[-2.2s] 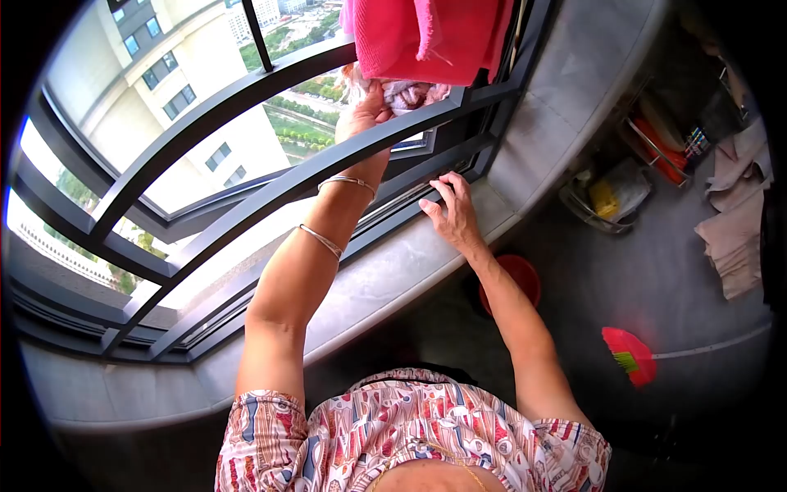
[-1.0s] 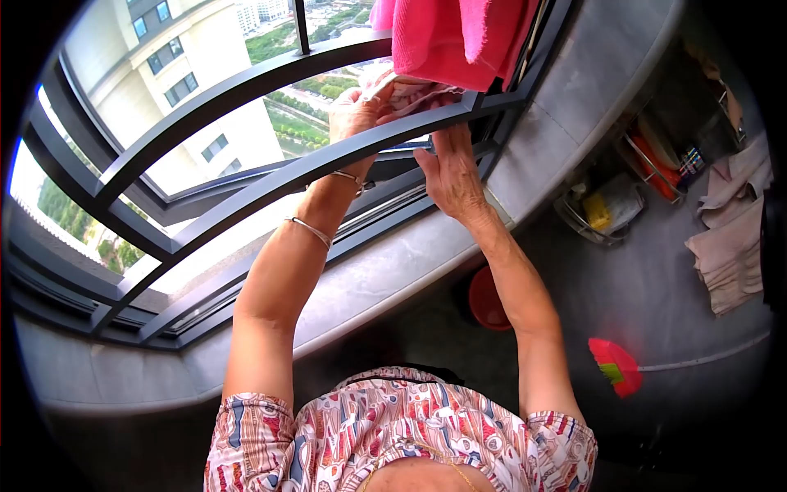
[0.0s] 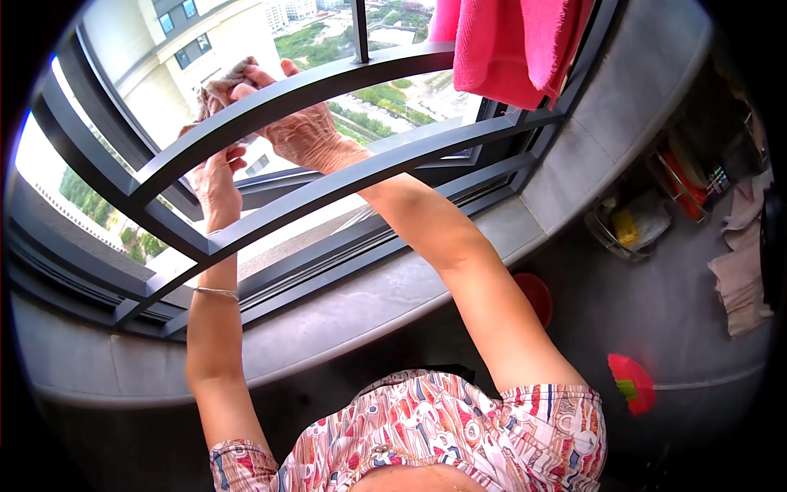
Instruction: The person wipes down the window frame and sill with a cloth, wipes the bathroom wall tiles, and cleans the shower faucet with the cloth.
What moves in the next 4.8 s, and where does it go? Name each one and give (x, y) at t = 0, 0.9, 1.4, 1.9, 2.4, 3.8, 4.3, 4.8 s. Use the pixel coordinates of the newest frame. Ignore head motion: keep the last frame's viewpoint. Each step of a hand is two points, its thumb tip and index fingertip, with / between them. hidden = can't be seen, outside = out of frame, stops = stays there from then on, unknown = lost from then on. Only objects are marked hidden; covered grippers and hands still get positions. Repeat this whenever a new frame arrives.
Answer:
pink and white striped cloth: (226, 89) (249, 59) (178, 68) (82, 105) outside hidden outside (171, 2)
left hand: (222, 130)/(224, 132) (285, 91)/(237, 50) (197, 80)/(142, 81) (119, 53)/(119, 49) outside (463, 120)/(475, 86) unknown
right hand: (251, 121)/(228, 105) (270, 101)/(271, 44) (362, 182)/(348, 176) (339, 233)/(361, 224) (346, 214)/(362, 216) (343, 257)/(373, 228) stops

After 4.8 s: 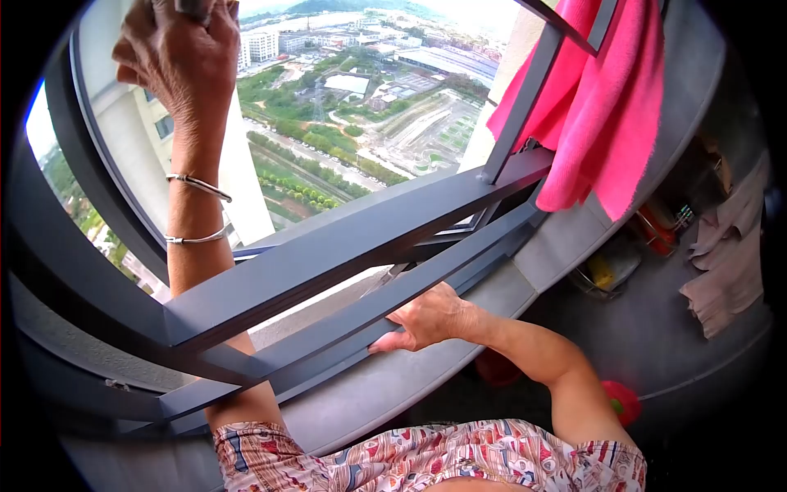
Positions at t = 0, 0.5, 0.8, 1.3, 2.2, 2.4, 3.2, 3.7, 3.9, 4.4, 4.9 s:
pink and white striped cloth: (191, 10) (157, 166) (192, 256) (199, 266) (274, 262) (257, 253) (419, 261) (454, 252) (390, 277) (193, 296) (226, 284)
left hand: (196, 3)/outside (138, 156)/(109, 154) (179, 237)/(154, 236) (213, 260)/(180, 254) (310, 275)/(281, 238) (284, 277)/(279, 254) (256, 274)/(261, 279) (270, 275)/(267, 277) (308, 315)/(294, 312) (322, 368)/(285, 385) (308, 357)/(282, 374)
right hand: (375, 345)/(401, 315) (370, 346)/(401, 316) (371, 345)/(400, 316) (372, 345)/(398, 313) (292, 298)/(271, 256) (271, 290)/(254, 255) (421, 249)/(406, 235) (466, 226)/(465, 219) (407, 251)/(393, 242) (189, 287)/(180, 279) (226, 278)/(215, 273)

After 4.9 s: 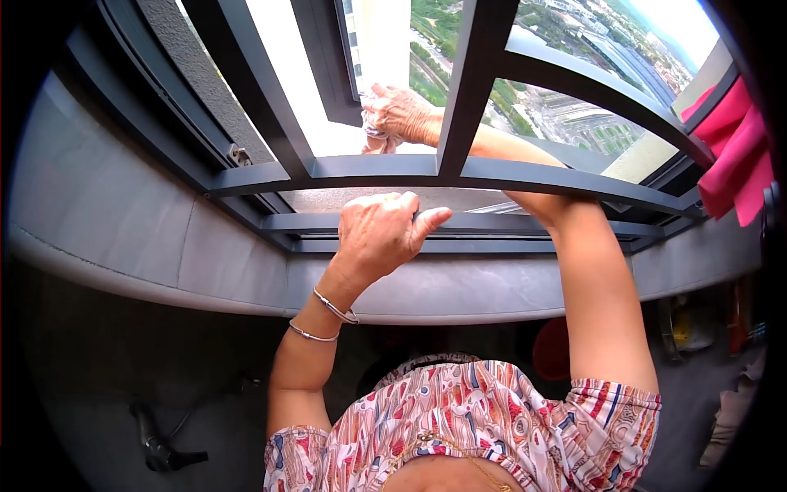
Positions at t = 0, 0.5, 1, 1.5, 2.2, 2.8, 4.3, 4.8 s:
pink and white striped cloth: (378, 127) (366, 56) outside hidden outside outside (358, 132) (381, 140)
left hand: (448, 215)/(403, 222) (322, 40)/(323, 31) outside unknown
right hand: (380, 121)/(372, 112) (377, 96)/(378, 54) (467, 249)/(481, 222) (470, 247)/(484, 221) (465, 241)/(479, 217) (472, 247)/(477, 224) (461, 232)/(476, 211) (469, 236)/(483, 215)

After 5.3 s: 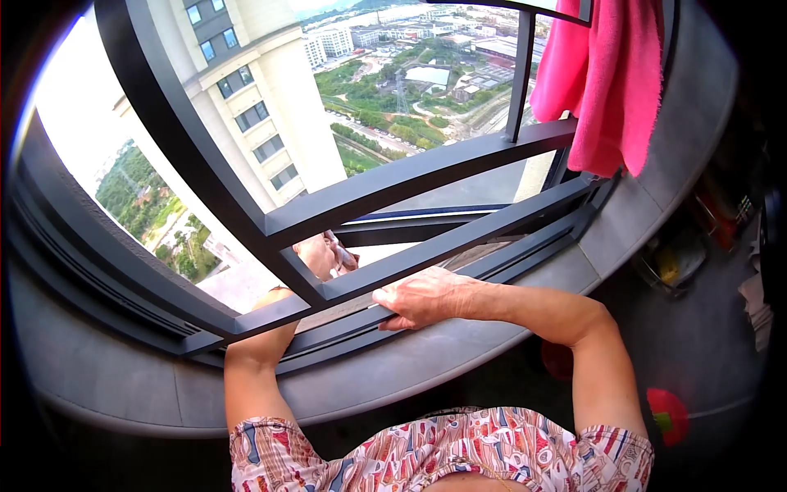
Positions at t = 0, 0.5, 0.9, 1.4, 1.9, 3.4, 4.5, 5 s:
pink and white striped cloth: (337, 253) (333, 244) (296, 260) (343, 248) (350, 236) (398, 234) (414, 224) (381, 232)
left hand: (294, 221)/(306, 221) (306, 221)/(321, 220) (290, 217)/(304, 215) (331, 223)/(345, 224) (352, 216)/(365, 218) (338, 221)/(338, 244) (340, 229)/(331, 249) (337, 229)/(330, 250)
right hand: (384, 327)/(393, 300) (389, 328)/(402, 299) (387, 328)/(399, 300) (387, 328)/(399, 301) (365, 292)/(353, 259) (420, 271)/(423, 227) (430, 227)/(434, 215) (406, 215)/(407, 206)

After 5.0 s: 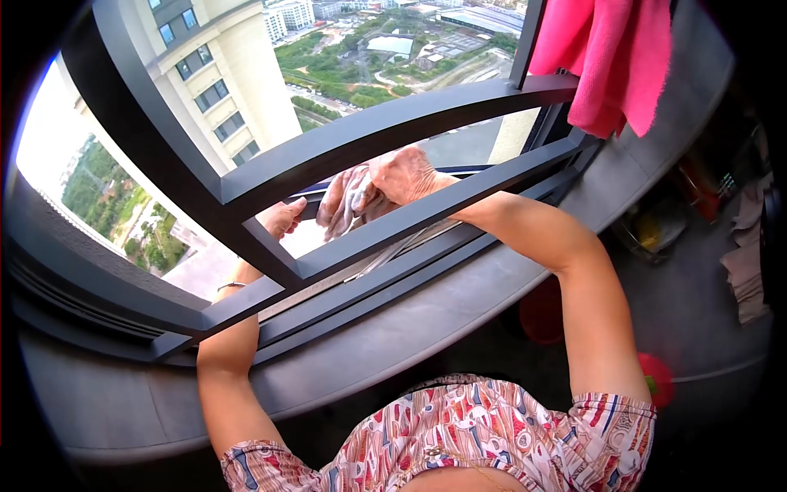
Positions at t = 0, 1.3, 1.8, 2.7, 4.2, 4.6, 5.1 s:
pink and white striped cloth: (353, 197) (326, 182) (446, 141) (357, 176) (479, 205) (426, 240) (540, 199)
left hand: (305, 198)/(298, 221) (307, 205)/(301, 216) (301, 208)/(302, 215) (332, 214)/(330, 214) (362, 283)/(331, 290) (359, 282)/(331, 290) (355, 283)/(324, 287)
right hand: (380, 178)/(381, 168) (352, 169)/(350, 169) (483, 131)/(475, 120) (371, 160)/(366, 166) (484, 213)/(479, 187) (451, 251)/(443, 225) (553, 224)/(558, 201)

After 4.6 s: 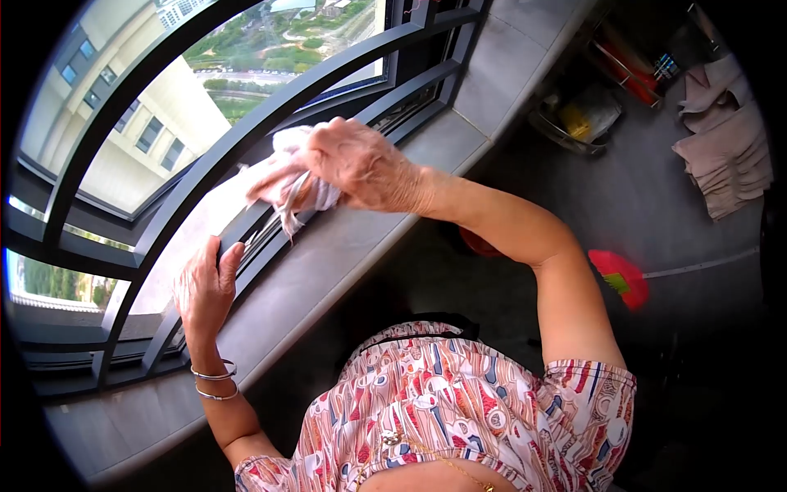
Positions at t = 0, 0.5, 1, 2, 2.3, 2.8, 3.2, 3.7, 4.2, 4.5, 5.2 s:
pink and white striped cloth: (293, 176) (428, 98) (395, 151) (410, 123) (372, 151) (350, 171) (414, 115) (306, 237) (205, 356) (236, 325) (192, 333)
left hand: (239, 244)/(219, 261) (237, 247)/(213, 261) (207, 280)/(189, 290) (231, 242)/(208, 259) (243, 228)/(218, 248) (250, 222)/(221, 241) (243, 230)/(218, 251) (284, 327)/(260, 314) (239, 398)/(220, 395) (226, 362)/(208, 354) (239, 332)/(217, 322)
right hand: (329, 181)/(302, 154) (452, 123)/(449, 95) (417, 158)/(410, 119) (413, 142)/(420, 100) (374, 178)/(375, 127) (366, 193)/(360, 145) (420, 131)/(421, 100) (331, 250)/(298, 220) (226, 363)/(194, 353) (265, 324)/(226, 318) (193, 331)/(186, 323)

